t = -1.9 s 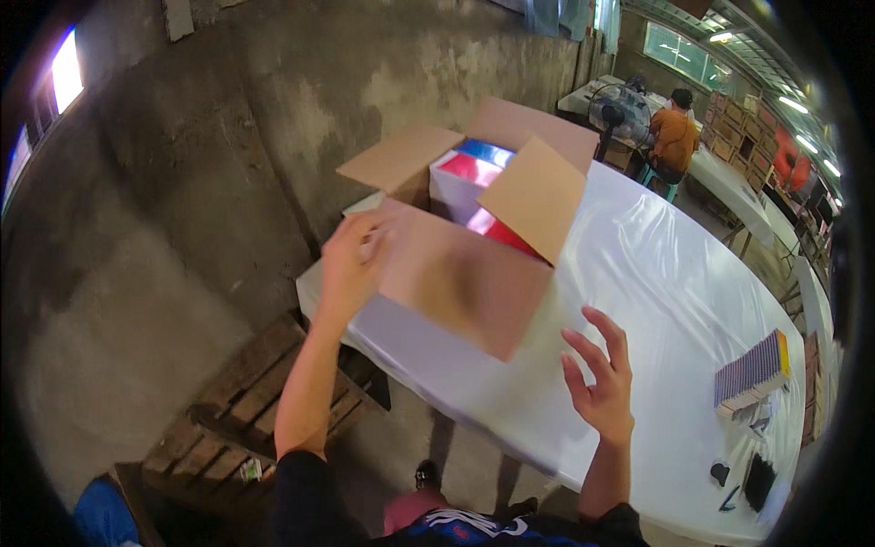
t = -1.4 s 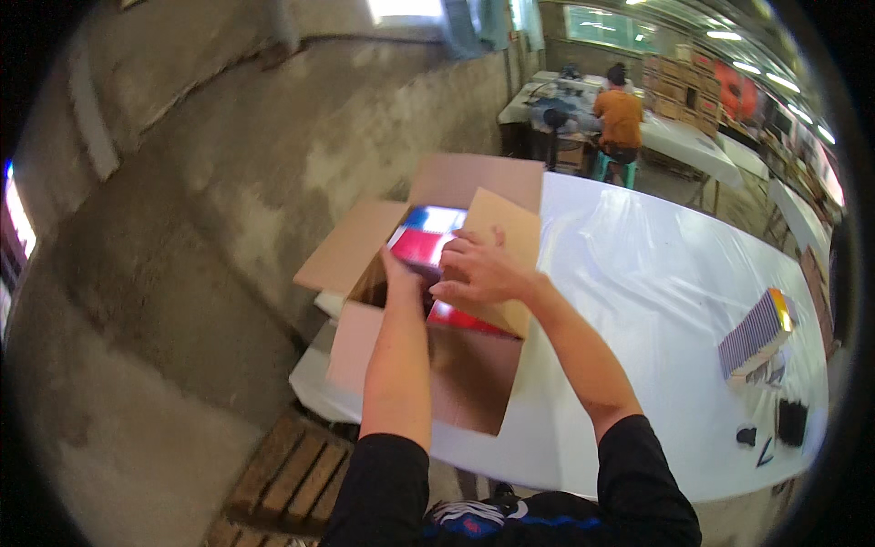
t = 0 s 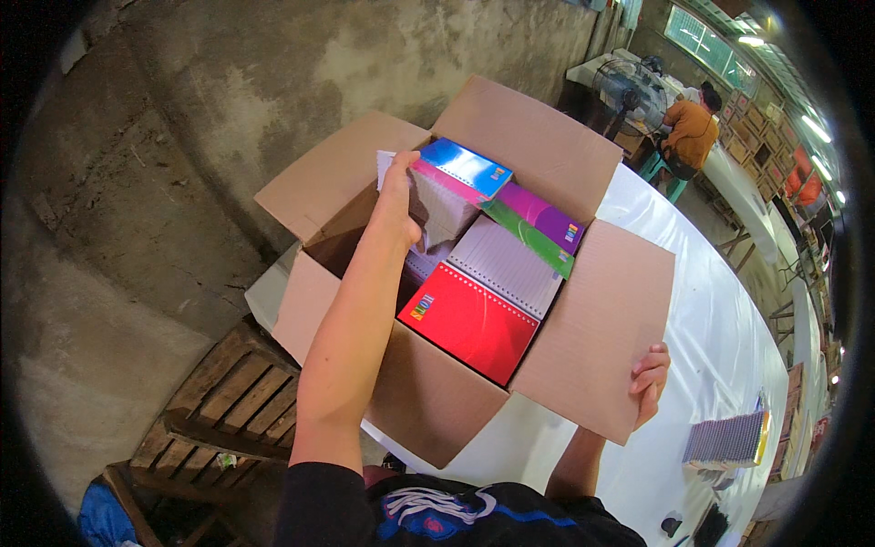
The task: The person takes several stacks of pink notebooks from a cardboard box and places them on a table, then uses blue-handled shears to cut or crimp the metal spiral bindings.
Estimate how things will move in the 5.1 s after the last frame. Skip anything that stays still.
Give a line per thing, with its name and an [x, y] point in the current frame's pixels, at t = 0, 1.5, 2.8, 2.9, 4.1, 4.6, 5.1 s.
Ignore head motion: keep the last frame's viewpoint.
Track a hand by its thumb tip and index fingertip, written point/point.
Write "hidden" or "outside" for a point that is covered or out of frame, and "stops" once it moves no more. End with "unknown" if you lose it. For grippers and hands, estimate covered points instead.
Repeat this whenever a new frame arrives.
cardboard box: [458, 280] [476, 274] [467, 267] [465, 267] [456, 258] stops
stack of pink notebooks: [432, 202] [430, 196] [404, 191] [403, 191] [696, 512] [655, 509] [629, 510]
left hand: [416, 150]/[435, 167] [406, 163]/[433, 172] [396, 176]/[388, 180] [393, 174]/[396, 176] [672, 521]/[686, 486] [613, 523]/[664, 492] [584, 532]/[641, 490]
right hand: [649, 383]/[632, 391] [639, 383]/[619, 389] [623, 381]/[611, 384] [624, 380]/[611, 383] [699, 540]/[708, 467] [620, 533]/[676, 496] [598, 517]/[649, 498]

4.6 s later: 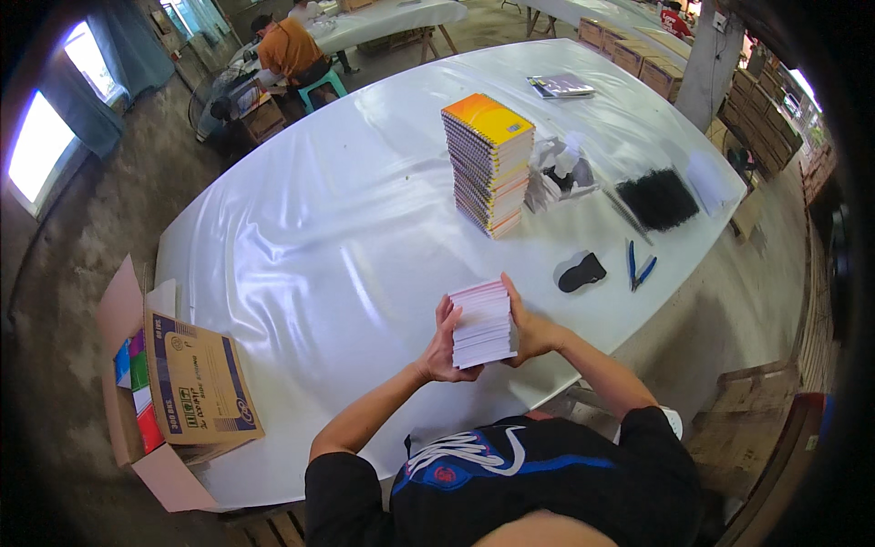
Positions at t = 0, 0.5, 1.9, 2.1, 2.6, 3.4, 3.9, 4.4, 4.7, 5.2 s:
cardboard box: [175, 387] [175, 387] [175, 387] [175, 387] [179, 390] [169, 372] [167, 363] [164, 354] [162, 356] [158, 359]
stack of pink notebooks: [481, 324] [488, 340] [493, 302] stops
stack of pink notebooks: hidden hidden hidden hidden [176, 400] hidden hidden hidden hidden [149, 410]
left hand: [480, 372]/[459, 306] [490, 396]/[469, 318] [111, 413]/[131, 411] [134, 385]/[155, 389] [162, 399]/[194, 416] [158, 384]/[187, 385] [159, 370]/[185, 372] [159, 368]/[182, 368] [157, 372]/[177, 371] [143, 403]/[156, 399]
right hand: [503, 369]/[507, 275] [494, 368]/[504, 302] [498, 212]/[514, 173] [189, 363]/[170, 315] [196, 437]/[175, 392] [191, 454]/[172, 418] unknown

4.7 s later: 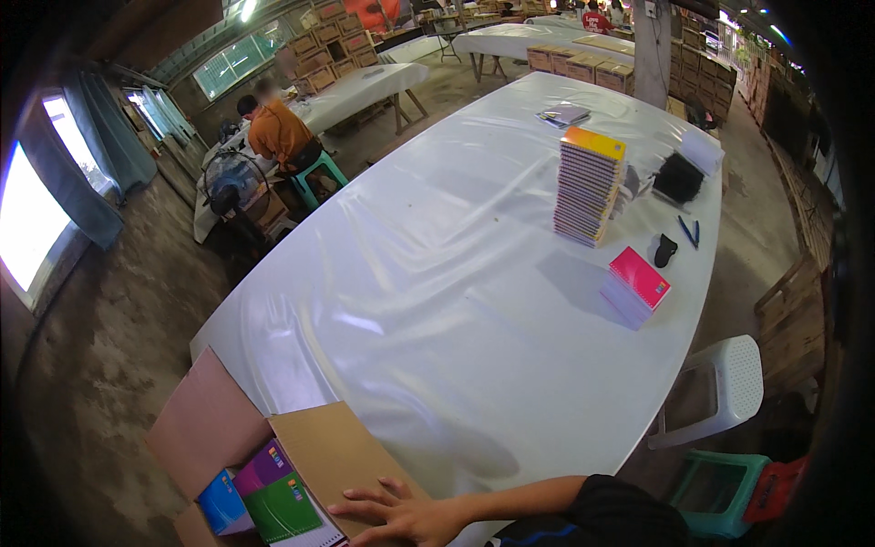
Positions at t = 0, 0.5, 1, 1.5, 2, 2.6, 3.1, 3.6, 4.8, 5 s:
cardboard box: [288, 481] [287, 487] [294, 510] [417, 534] [417, 534] [417, 534] [417, 534] outside [279, 475] [284, 466]
stack of pink notebooks: hidden outside outside outside [652, 275] [632, 271] [646, 269] stops
left hand: [265, 503]/[292, 495] [250, 546]/[269, 535] unknown

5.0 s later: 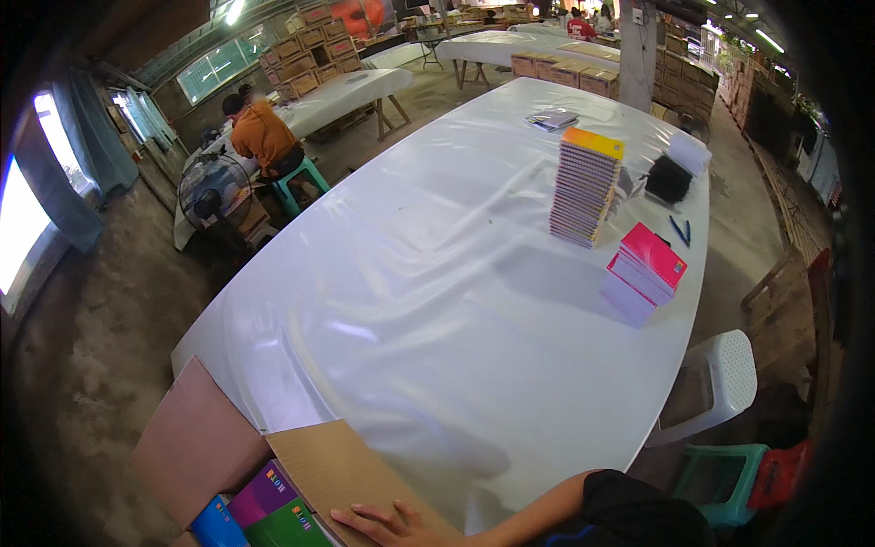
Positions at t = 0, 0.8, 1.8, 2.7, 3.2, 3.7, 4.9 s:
cardboard box: [280, 490] [286, 480] [282, 516] [320, 527] [299, 525] stops
stack of pink notebooks: hidden hidden hidden hidden outside [664, 391] [661, 352]
left hand: [361, 404]/[381, 405] [359, 407]/[378, 405] [287, 530]/[306, 522] unknown
right hand: outside outside outside outside/[355, 534] outside/[553, 484] [685, 400]/[658, 338] [669, 389]/[651, 322]

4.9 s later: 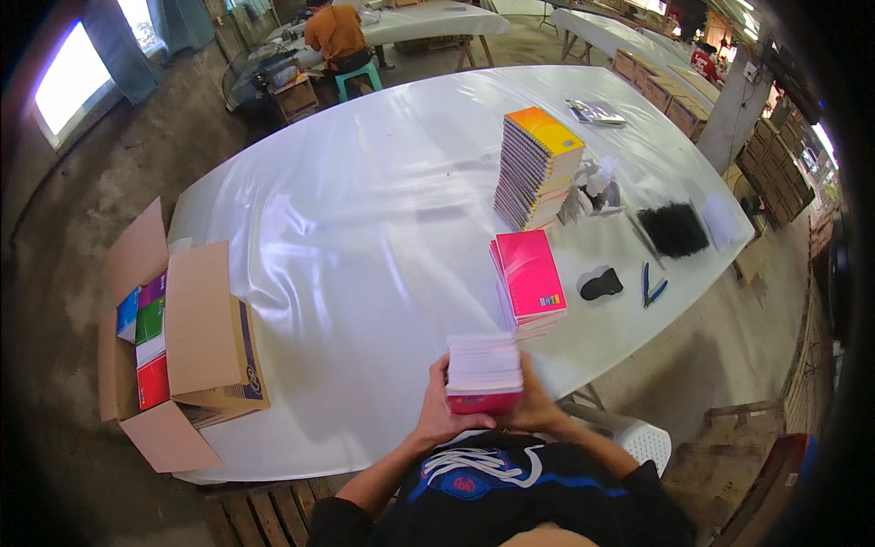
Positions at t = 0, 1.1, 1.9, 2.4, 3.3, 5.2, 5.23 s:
stack of pink notebooks: [484, 373] [553, 253] [579, 222] stops
white plastic stool: [636, 442] [636, 442] [636, 442] [636, 442] [636, 442] [620, 434] [620, 429]
left hand: [494, 419]/[455, 349] [477, 269]/[479, 271] [523, 266]/[530, 263] [474, 200]/[496, 218] [453, 214]/[484, 216] [552, 383]/[542, 379] [554, 384]/[543, 380]
right hand: [480, 417]/[504, 340] [582, 247]/[566, 249] [601, 226]/[584, 233] [622, 201]/[595, 210] [593, 232]/[575, 232] [639, 410]/[638, 416] [654, 406]/[656, 410]

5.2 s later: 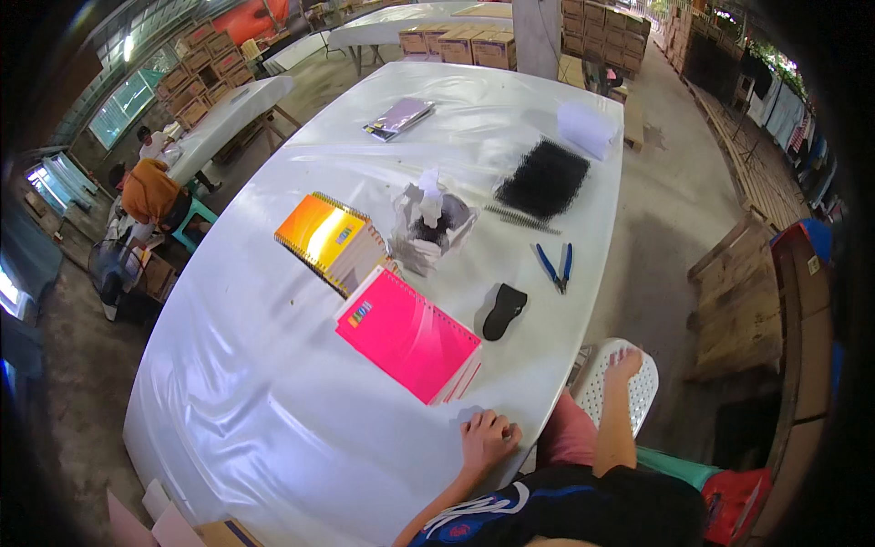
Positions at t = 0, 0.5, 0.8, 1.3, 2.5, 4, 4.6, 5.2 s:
blue-handled shears: [556, 269] [556, 269] [556, 269] [556, 269] [556, 269] [556, 273] [533, 234] [535, 231]
black spiral binding coil: [521, 220] [501, 224] [503, 222] [504, 223] [503, 221] [552, 294] hidden hidden
left hand: [516, 428]/[503, 432] [514, 442]/[501, 444] [515, 422]/[502, 432] [515, 417]/[505, 427] [518, 419]/[511, 424] [448, 386]/[415, 396] [444, 372]/[420, 380] [449, 369]/[420, 381]
right hand: [632, 348]/[636, 346] [523, 239]/[518, 223] [528, 233]/[521, 223] [524, 233]/[522, 222] [523, 232]/[524, 223] [560, 301]/[540, 280] [539, 246]/[533, 238] [539, 244]/[533, 234]

